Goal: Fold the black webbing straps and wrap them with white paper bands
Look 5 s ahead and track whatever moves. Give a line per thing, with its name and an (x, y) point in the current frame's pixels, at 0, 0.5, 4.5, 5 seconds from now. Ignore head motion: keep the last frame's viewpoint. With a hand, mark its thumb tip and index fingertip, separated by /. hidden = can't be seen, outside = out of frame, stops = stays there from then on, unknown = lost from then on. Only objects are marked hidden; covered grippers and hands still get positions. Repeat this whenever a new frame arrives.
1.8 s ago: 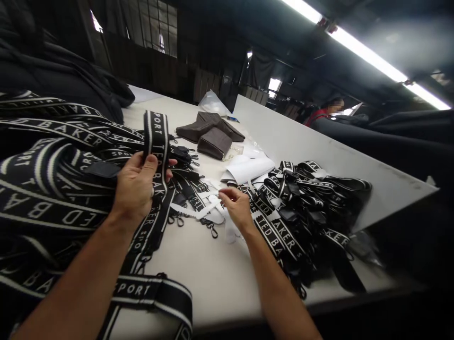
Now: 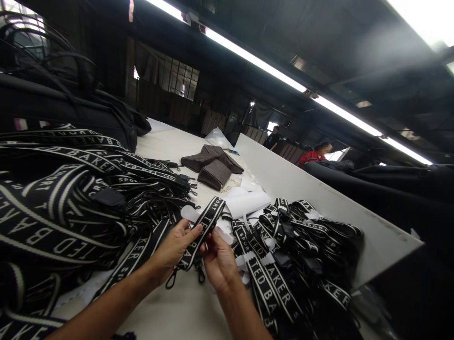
right hand: (213, 226)/(214, 230) (201, 233)/(205, 232) unknown

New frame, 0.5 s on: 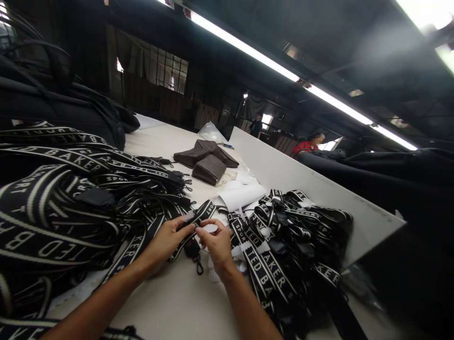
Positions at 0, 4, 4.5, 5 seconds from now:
black webbing strap with white lettering: (192, 228) hidden hidden (323, 217)

